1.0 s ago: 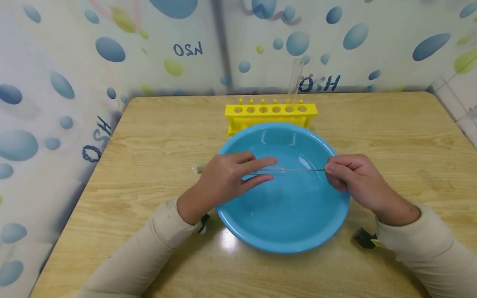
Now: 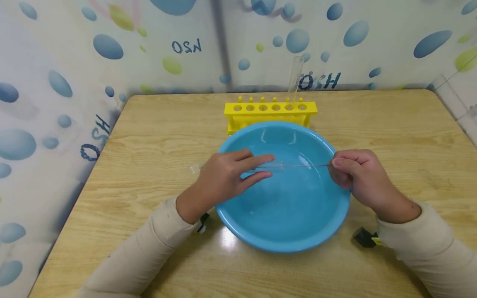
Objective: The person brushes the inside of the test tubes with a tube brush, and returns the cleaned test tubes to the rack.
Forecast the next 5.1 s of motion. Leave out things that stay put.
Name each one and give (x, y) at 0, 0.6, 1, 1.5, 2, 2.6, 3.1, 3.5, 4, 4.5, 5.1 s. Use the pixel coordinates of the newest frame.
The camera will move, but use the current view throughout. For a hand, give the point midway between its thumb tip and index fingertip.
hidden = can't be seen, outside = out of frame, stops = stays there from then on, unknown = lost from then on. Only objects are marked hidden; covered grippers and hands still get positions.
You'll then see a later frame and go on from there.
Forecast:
clear glass test tube: (237, 168) (235, 167) (233, 166) (233, 167) (233, 166) (231, 166) (229, 166) (227, 165) stops
wire-handled tube brush: (276, 166) (281, 164) (274, 166) (277, 165) (293, 161) (300, 157) (300, 154) (297, 156) (294, 157) (292, 158) (287, 160)
left hand: (267, 171) (265, 167) (264, 170) (265, 169) (264, 167) (262, 165) stops
right hand: (335, 168) (343, 165) (329, 170) (337, 169) (356, 163) (362, 156) (360, 148) (356, 151) (352, 156) (347, 158) (341, 160)

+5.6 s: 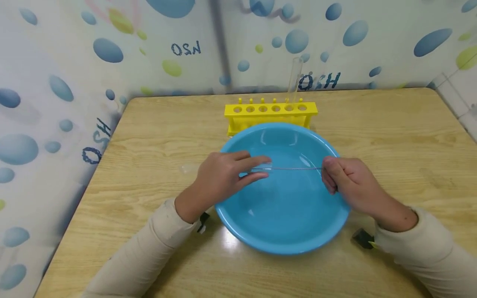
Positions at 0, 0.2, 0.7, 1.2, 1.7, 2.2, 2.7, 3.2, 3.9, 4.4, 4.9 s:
right hand: (324, 174) (317, 179) (321, 170) (321, 170) (311, 169) (315, 173) (319, 178) (316, 175) (318, 175) (319, 178) (324, 178)

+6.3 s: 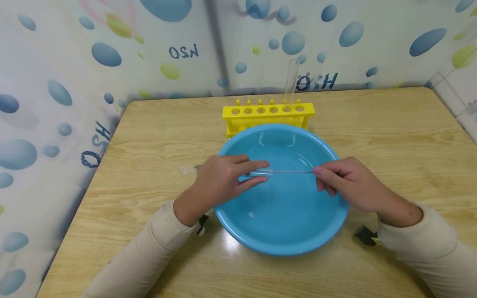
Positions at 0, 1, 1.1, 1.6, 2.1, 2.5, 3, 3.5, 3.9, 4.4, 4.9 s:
wire-handled tube brush: (267, 171) (272, 168) (273, 168) (276, 167) (277, 167) (278, 166) (283, 165) (289, 164) (287, 161) (286, 159) (293, 156)
left hand: (262, 176) (264, 174) (264, 174) (264, 174) (264, 173) (263, 172) (262, 170) (263, 170) (260, 168) (260, 166) (258, 163)
right hand: (315, 179) (329, 173) (330, 173) (335, 170) (336, 168) (339, 169) (346, 167) (351, 163) (341, 162) (339, 160) (349, 151)

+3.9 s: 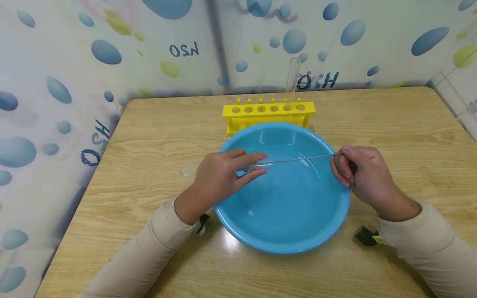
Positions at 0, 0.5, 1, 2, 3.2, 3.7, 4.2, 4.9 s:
clear glass test tube: (227, 167) (226, 166) (226, 167) (226, 167) (214, 161) (210, 158) (199, 153) (222, 75)
wire-handled tube brush: (288, 160) (287, 158) (294, 155) (308, 149) (320, 143) (324, 140) (337, 130) (303, 163)
left hand: (260, 167) (260, 165) (259, 162) (259, 162) (248, 155) (246, 152) (230, 141) (221, 56)
right hand: (343, 161) (340, 159) (350, 151) (366, 143) (384, 138) (392, 134) (408, 127) (350, 147)

